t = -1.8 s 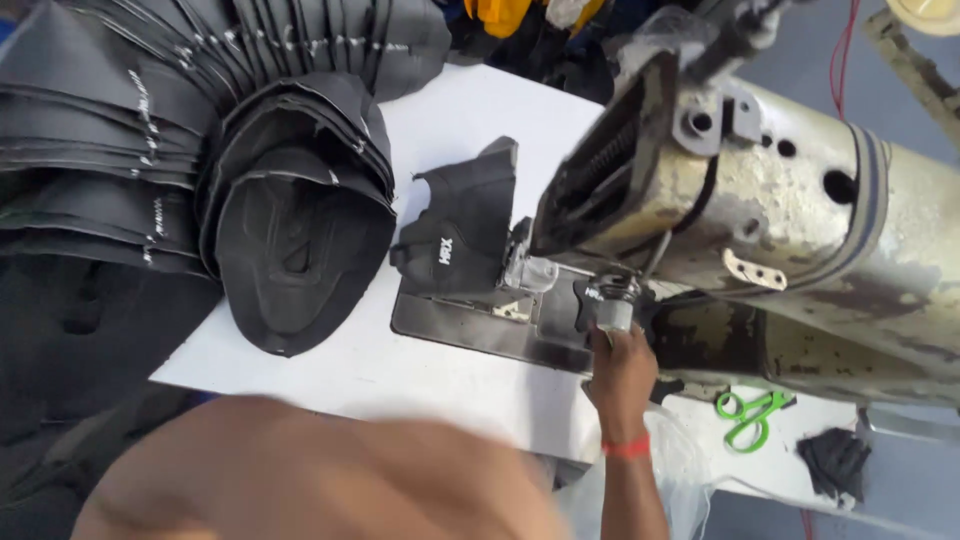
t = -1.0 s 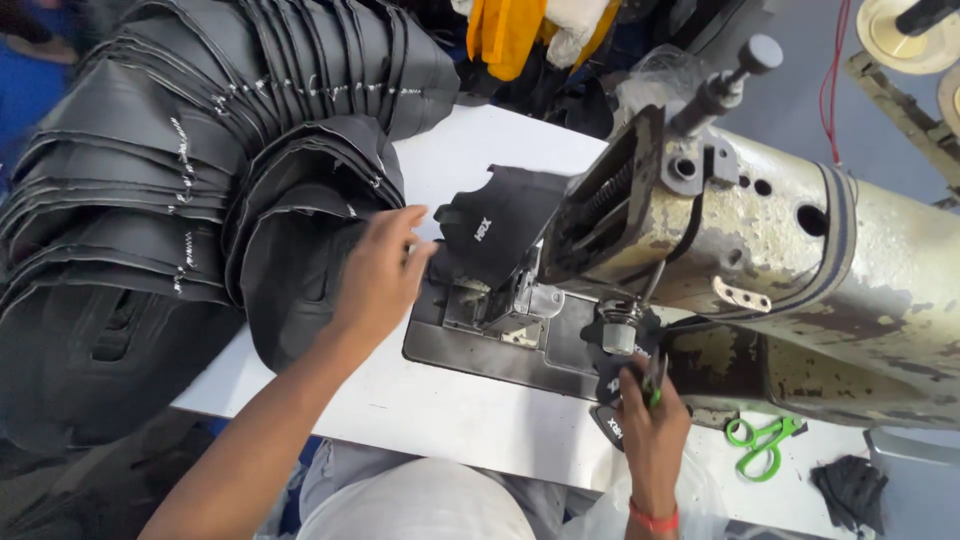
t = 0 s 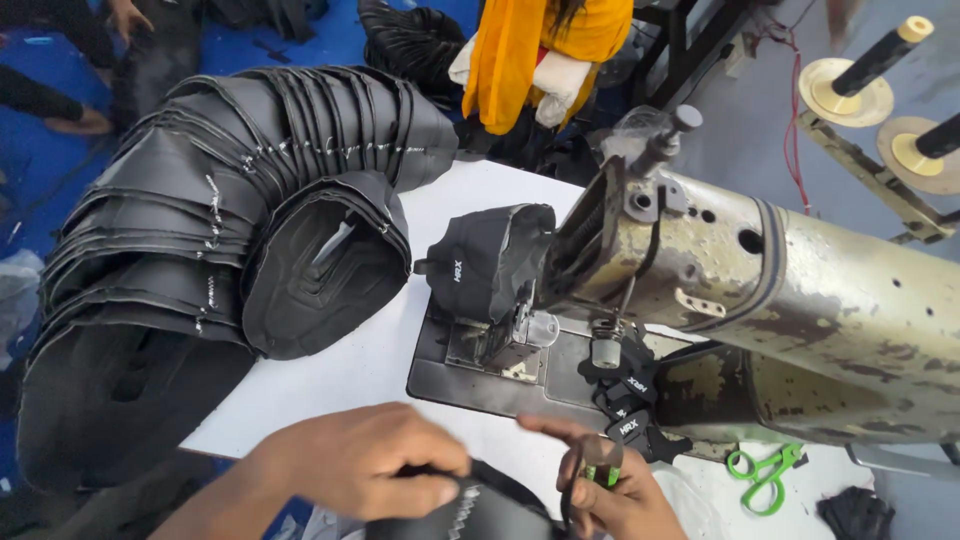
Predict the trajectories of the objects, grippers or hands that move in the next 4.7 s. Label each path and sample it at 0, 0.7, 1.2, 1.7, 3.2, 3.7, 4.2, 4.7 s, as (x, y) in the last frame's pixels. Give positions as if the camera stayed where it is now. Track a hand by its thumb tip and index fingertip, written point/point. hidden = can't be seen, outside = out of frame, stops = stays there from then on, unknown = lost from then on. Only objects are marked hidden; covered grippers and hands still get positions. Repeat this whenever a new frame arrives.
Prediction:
black shoe upper: (458, 507) (538, 443) (561, 428) (555, 432) (525, 445) (524, 445) (516, 440) (510, 399)
black HRX logo patch: (588, 468) (624, 436) (562, 453) (565, 447) (531, 446) (532, 445) (524, 442) (515, 399)
green-handled thread snips: (603, 468) (673, 430) (618, 491) (612, 465) (596, 419) (596, 417) (591, 420) (582, 381)
left hand: (446, 502)/(438, 493) (530, 457)/(515, 403) (543, 432)/(542, 395) (552, 431)/(535, 414) (529, 424)/(517, 413) (530, 423)/(521, 413) (520, 421)/(506, 407) (508, 375)/(501, 372)
right hand: (581, 482)/(579, 483) (636, 432)/(629, 425) (563, 479)/(574, 465) (563, 462)/(568, 460) (539, 451)/(581, 421) (540, 449)/(578, 417) (540, 459)/(578, 413) (533, 410)/(570, 367)

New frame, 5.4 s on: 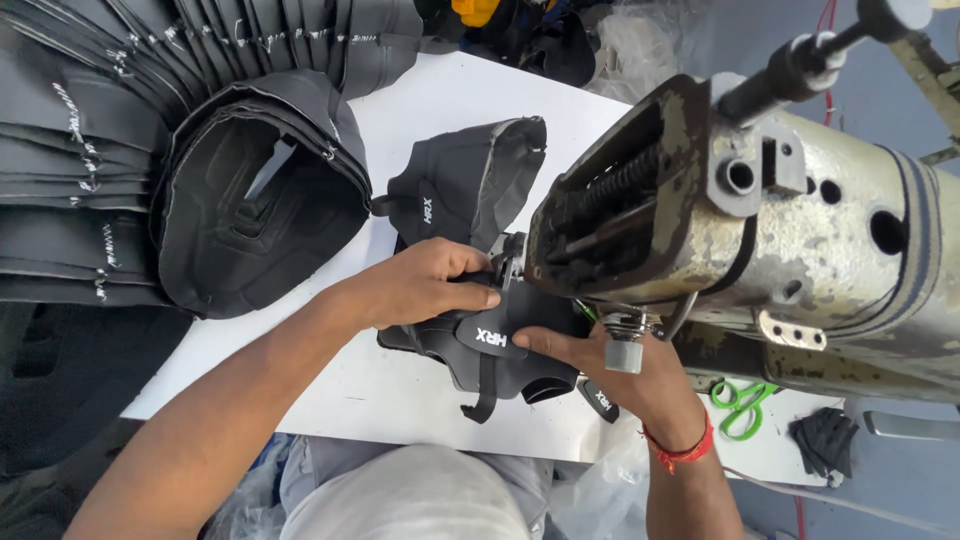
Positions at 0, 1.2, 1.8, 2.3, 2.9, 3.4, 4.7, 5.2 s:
black shoe upper: (465, 183) (465, 183) (465, 183) (465, 183) (465, 183) (465, 183) (465, 183) (341, 140)
black shoe upper: (487, 337) (487, 293) (496, 293) (499, 292) (479, 262) (482, 260) (502, 307) (483, 302)
black HRX logo patch: (499, 327) (498, 274) (490, 267) (493, 247) (480, 241) (484, 233) (487, 294) (492, 297)
green-handled thread snips: (586, 312) (577, 298) (584, 303) (570, 304) hidden hidden hidden (521, 377)
left hand: (496, 301)/(497, 303) (458, 218)/(459, 172) (490, 289)/(477, 220) (488, 270)/(499, 207) (487, 280)/(451, 227) (486, 270)/(456, 207) (377, 315)/(351, 305) (329, 286)/(307, 277)
right hand: (562, 347)/(532, 329) (556, 309)/(520, 282) (538, 293)/(547, 274) (539, 304)/(550, 279) (573, 251)/(576, 231) (583, 261)/(589, 244) (606, 378)/(596, 369) (476, 356)/(528, 336)

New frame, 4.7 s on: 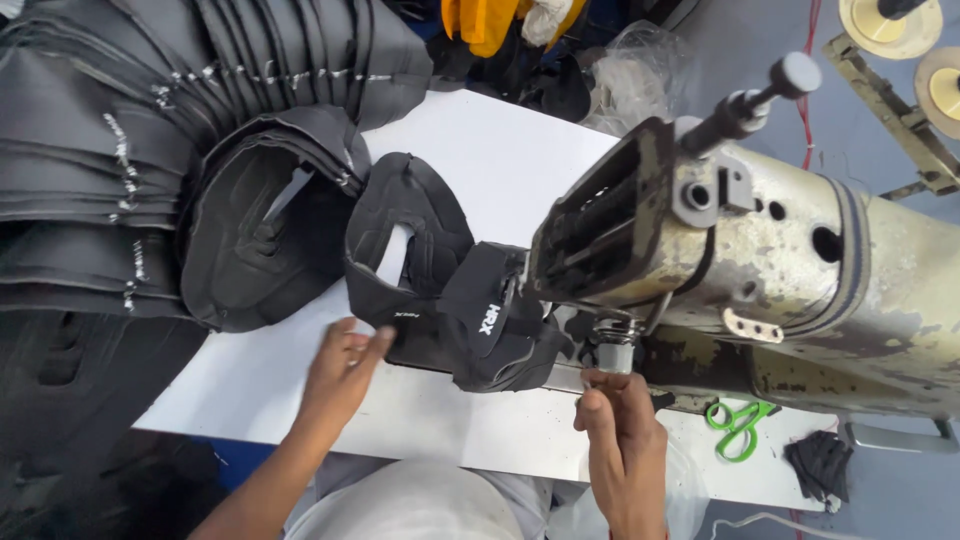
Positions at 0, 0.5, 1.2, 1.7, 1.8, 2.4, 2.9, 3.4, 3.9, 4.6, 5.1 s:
black shoe upper: (405, 247) (361, 169) (516, 52) hidden hidden hidden hidden hidden hidden hidden hidden
green-handled thread snips: hidden (518, 381) (620, 404) (563, 385) (563, 376) (563, 319) (565, 319) (566, 322) (571, 325) (570, 324) (572, 362)
left hand: (382, 332)/(356, 323) (345, 298)/(327, 289) (404, 231)/(389, 152) (486, 353)/(491, 283) (491, 335)/(491, 282) (481, 292)/(480, 275) (476, 301)/(482, 271) (485, 312)/(485, 272) (489, 315)/(483, 274) (479, 310)/(480, 271) (482, 316)/(477, 267)
right hand: (597, 388)/(588, 381) (477, 362)/(524, 344) (599, 386)/(590, 375) (579, 337)/(579, 321) (583, 326)/(570, 310) (550, 341)/(523, 314) (536, 333)/(527, 316) (531, 315)/(538, 309) (535, 313)/(535, 323) (532, 321)/(532, 310) (578, 306)/(552, 337)

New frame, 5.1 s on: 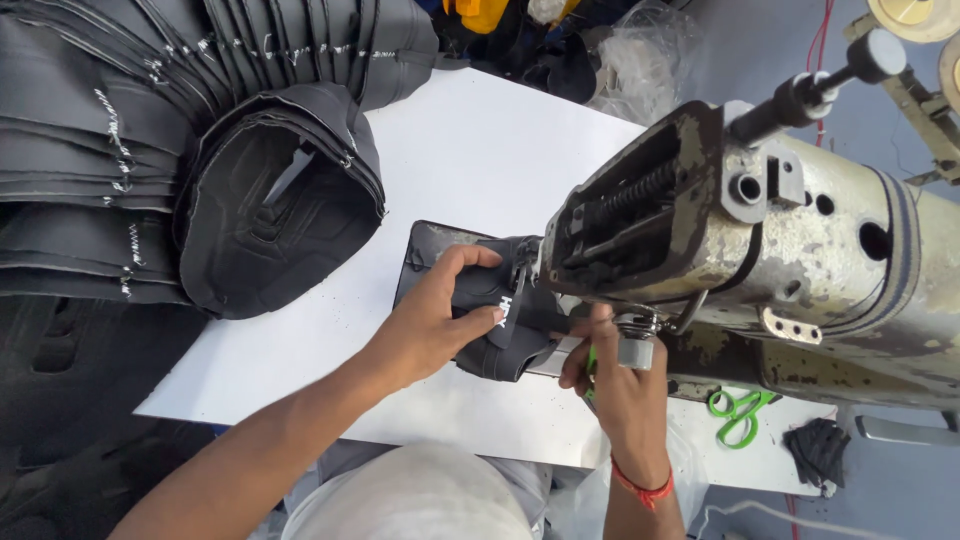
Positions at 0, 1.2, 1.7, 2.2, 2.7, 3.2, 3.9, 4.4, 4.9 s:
black shoe upper: (502, 312) (497, 294) (500, 291) (516, 289) (509, 266) (501, 261) (497, 256) (470, 297) (481, 303)
black HRX logo patch: (498, 307) (502, 283) (507, 278) (517, 270) (518, 255) (510, 246) (509, 245) (491, 297) (499, 301)
green-handled thread snips: (591, 364) (589, 308) hidden hidden hidden hidden (572, 347) hidden hidden
left hand: (500, 315)/(494, 263) (504, 286)/(498, 248) (511, 306)/(515, 249) (515, 299)/(520, 238) (510, 284)/(512, 221) (508, 278)/(503, 217) (502, 221)/(503, 185) (487, 395)/(499, 342) (503, 276)/(506, 236)
right hand: (599, 307)/(570, 337) (557, 313)/(540, 286) (516, 367)/(534, 334) (506, 369)/(524, 332) (528, 339)/(540, 305) (530, 331)/(541, 297) (539, 321)/(549, 289) (533, 364)/(535, 316) (558, 355)/(543, 302)

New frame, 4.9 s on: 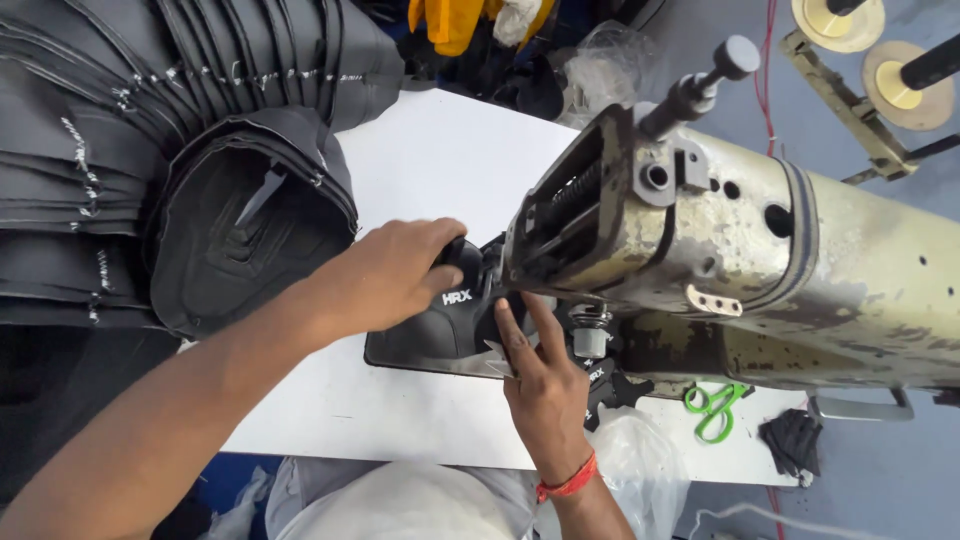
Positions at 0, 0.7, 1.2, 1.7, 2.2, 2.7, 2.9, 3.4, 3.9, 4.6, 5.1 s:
black shoe upper: (447, 307) (459, 297) (459, 279) (451, 256) (480, 248) (444, 239) stops
black shoe upper: (252, 233) (252, 233) (252, 233) (252, 233) (252, 233) (252, 233) (235, 242) (210, 374) (345, 383) (481, 426) (493, 420)
black HRX logo patch: (458, 301) (467, 304) (476, 264) (478, 253) (480, 243) (482, 232) stops
black HRX logo patch: hidden hidden hidden hidden hidden hidden (621, 327) (573, 377) (559, 381) (590, 405) (516, 415)
green-handled thread snips: hidden hidden hidden hidden hidden hidden (645, 328) (622, 388) (584, 401) (639, 409) (574, 452)
left hand: (459, 277)/(461, 240) (460, 313)/(472, 263) (464, 267)/(496, 239) (491, 242)/(512, 224) (485, 220)/(559, 178) (187, 270)/(120, 219) (218, 301)/(161, 254) (163, 326)/(138, 301) (388, 464)/(383, 428) (476, 436)/(472, 395) (482, 405)/(480, 377)
right hand: (520, 352)/(500, 301) (526, 323)/(507, 294) (531, 339)/(517, 284) (529, 338)/(518, 287) (569, 348)/(569, 339) (597, 308)/(600, 302) (616, 323)/(620, 305) (585, 375)/(588, 352) (561, 397)/(554, 400) (590, 400)/(587, 401) (516, 440)/(523, 422)

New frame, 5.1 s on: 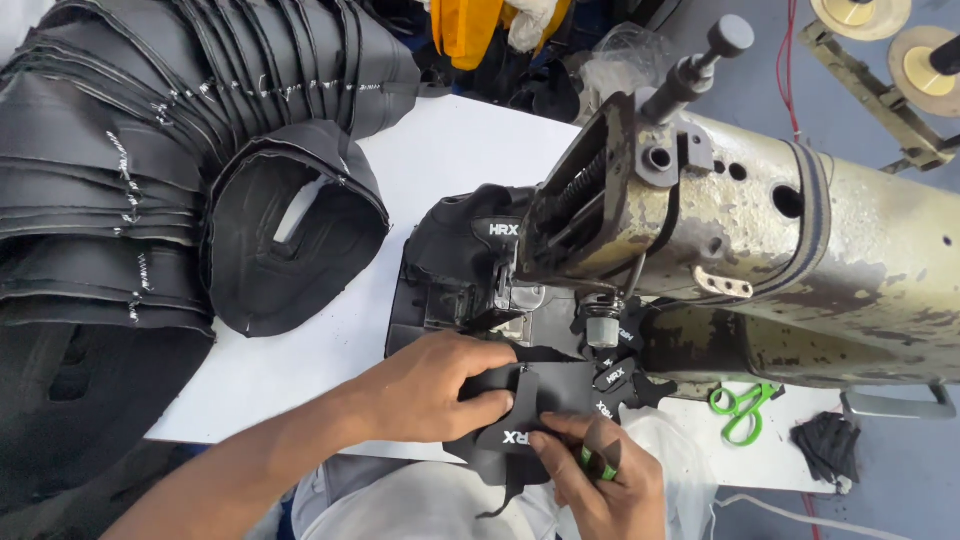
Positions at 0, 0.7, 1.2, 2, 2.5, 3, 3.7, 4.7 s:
black shoe upper: (518, 417) (514, 415) (509, 427) (506, 432) (507, 427) (501, 406) (493, 345) (491, 315)
black HRX logo patch: (540, 417) (538, 415) (522, 418) (519, 422) (517, 419) (509, 396) (501, 340) (499, 299)
green-handled thread snips: (600, 453) (598, 437) (591, 393) (589, 389) (584, 385) (577, 367) hidden hidden
left hand: (506, 404)/(504, 377) (519, 407)/(490, 393) (516, 400)/(505, 390) (510, 407)/(492, 395) (508, 401)/(481, 395) (495, 376)/(488, 371) (491, 316)/(495, 321) (485, 283)/(492, 275)
right hand: (541, 441)/(547, 423) (538, 436)/(542, 418) (530, 407)/(547, 349) (528, 425)/(556, 386) (527, 422)/(558, 387) (525, 402)/(565, 355) (560, 347)/(525, 325) (522, 309)/(537, 285)

